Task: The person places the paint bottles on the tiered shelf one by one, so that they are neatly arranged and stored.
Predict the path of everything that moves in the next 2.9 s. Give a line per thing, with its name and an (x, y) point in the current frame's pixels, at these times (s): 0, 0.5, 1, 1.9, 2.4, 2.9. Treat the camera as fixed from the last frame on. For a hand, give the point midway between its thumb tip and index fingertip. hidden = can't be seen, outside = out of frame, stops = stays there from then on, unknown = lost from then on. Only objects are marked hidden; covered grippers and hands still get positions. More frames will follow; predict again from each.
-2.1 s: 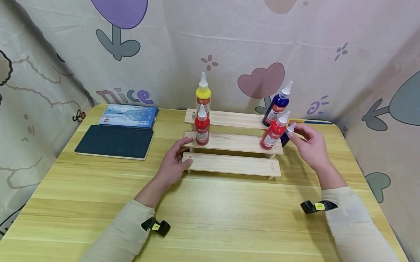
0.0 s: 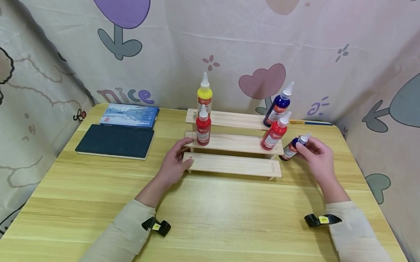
dark blue paint bottle: (293, 148) (297, 152) (301, 156) (289, 161) (277, 162) (273, 160)
right hand: (297, 141) (304, 144) (310, 147) (299, 153) (285, 153) (278, 153)

